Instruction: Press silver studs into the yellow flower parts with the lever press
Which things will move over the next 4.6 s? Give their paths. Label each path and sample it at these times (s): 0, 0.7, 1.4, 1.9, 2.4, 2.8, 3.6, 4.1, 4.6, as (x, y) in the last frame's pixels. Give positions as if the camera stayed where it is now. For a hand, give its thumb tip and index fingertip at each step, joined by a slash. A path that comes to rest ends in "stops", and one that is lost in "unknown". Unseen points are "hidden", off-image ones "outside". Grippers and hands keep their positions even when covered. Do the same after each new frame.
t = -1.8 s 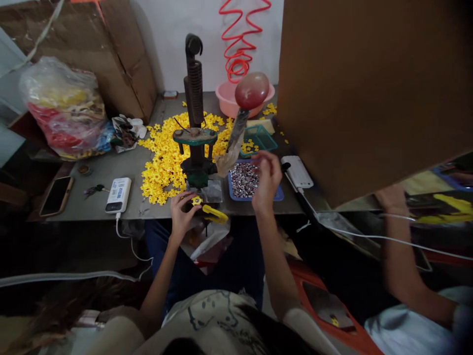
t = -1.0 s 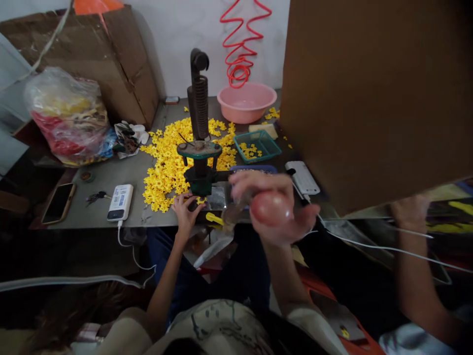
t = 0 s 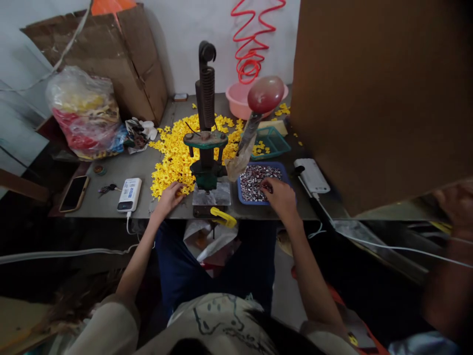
yellow plastic flower: (183, 189) (190, 189) (188, 194) (207, 205) (207, 207) (203, 198) (202, 222) (199, 224) (210, 216)
left hand: (185, 194)/(187, 188) (189, 183)/(192, 185) (195, 195)/(190, 191) (216, 209)/(211, 202) (214, 208)/(211, 201) (207, 201)/(203, 193) (207, 227)/(206, 217) (203, 228)/(204, 219) (216, 223)/(213, 211)
right hand: (262, 188)/(259, 186) (264, 177)/(265, 175) (258, 179)/(258, 177) (210, 203)/(210, 205) (208, 202)/(207, 206) (274, 148)/(261, 141) (254, 175)/(252, 172) (262, 181)/(259, 180) (211, 210)/(211, 210)

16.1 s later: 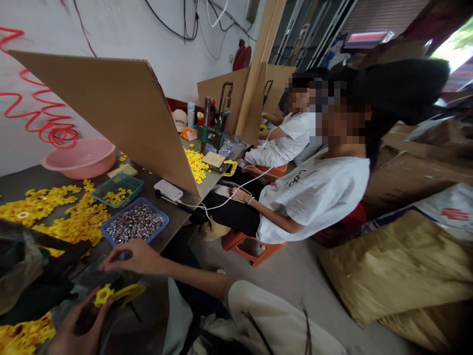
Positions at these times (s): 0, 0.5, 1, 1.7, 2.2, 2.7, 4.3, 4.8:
yellow plastic flower: hidden (104, 300) (98, 305) (81, 310) (82, 301) hidden hidden hidden
right hand: (105, 268)/(106, 266) (98, 300)/(100, 292) (104, 306)/(91, 302) (33, 163)/outside outside/(18, 350) (116, 227)/(107, 222) (109, 233)/(105, 232) (124, 239)/(125, 236)

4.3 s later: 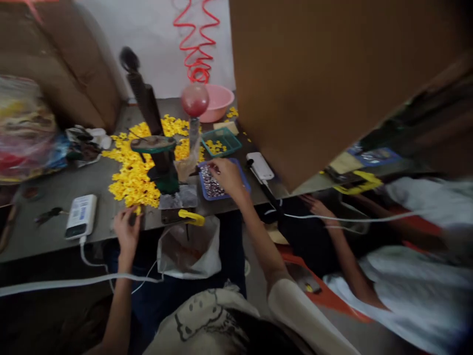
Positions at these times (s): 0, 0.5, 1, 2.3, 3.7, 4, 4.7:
press lever with red knob: (195, 102) (195, 102) (195, 102) (195, 102) (189, 102) (212, 215) (183, 99)
yellow plastic flower: (138, 210) hidden hidden (202, 188) (172, 198) (172, 199) hidden
right hand: (207, 166)/(204, 164) (208, 178)/(209, 176) (215, 177)/(216, 178) (209, 179)/(210, 181) (205, 54)/(160, 83) (199, 204)/(186, 218) (187, 65)/(174, 103)

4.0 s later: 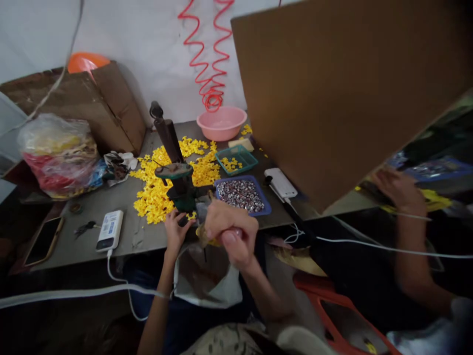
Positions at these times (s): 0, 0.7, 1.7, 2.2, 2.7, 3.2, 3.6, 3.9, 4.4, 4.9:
press lever with red knob: (231, 237) (203, 133) (206, 135) (210, 134) stops
yellow plastic flower: hidden hidden hidden hidden hidden (165, 211) (161, 200) (166, 200) (168, 217) (191, 224)
left hand: (192, 217)/(188, 215) (185, 238)/(185, 224) (185, 230)/(192, 220) (175, 223)/(175, 215) (169, 221)/(173, 215) (169, 216)/(169, 211) (159, 195)/(159, 199) (164, 197)/(166, 196) (174, 220)/(171, 213) (196, 228)/(191, 221)
right hand: (219, 226)/(207, 239) (208, 114)/(196, 137) (207, 123)/(190, 135) (232, 199)/(230, 192) (236, 196)/(232, 194) (237, 196)/(234, 195) (239, 194)/(234, 189) (237, 194)/(235, 194) (237, 192)/(236, 193) (190, 221)/(190, 222)

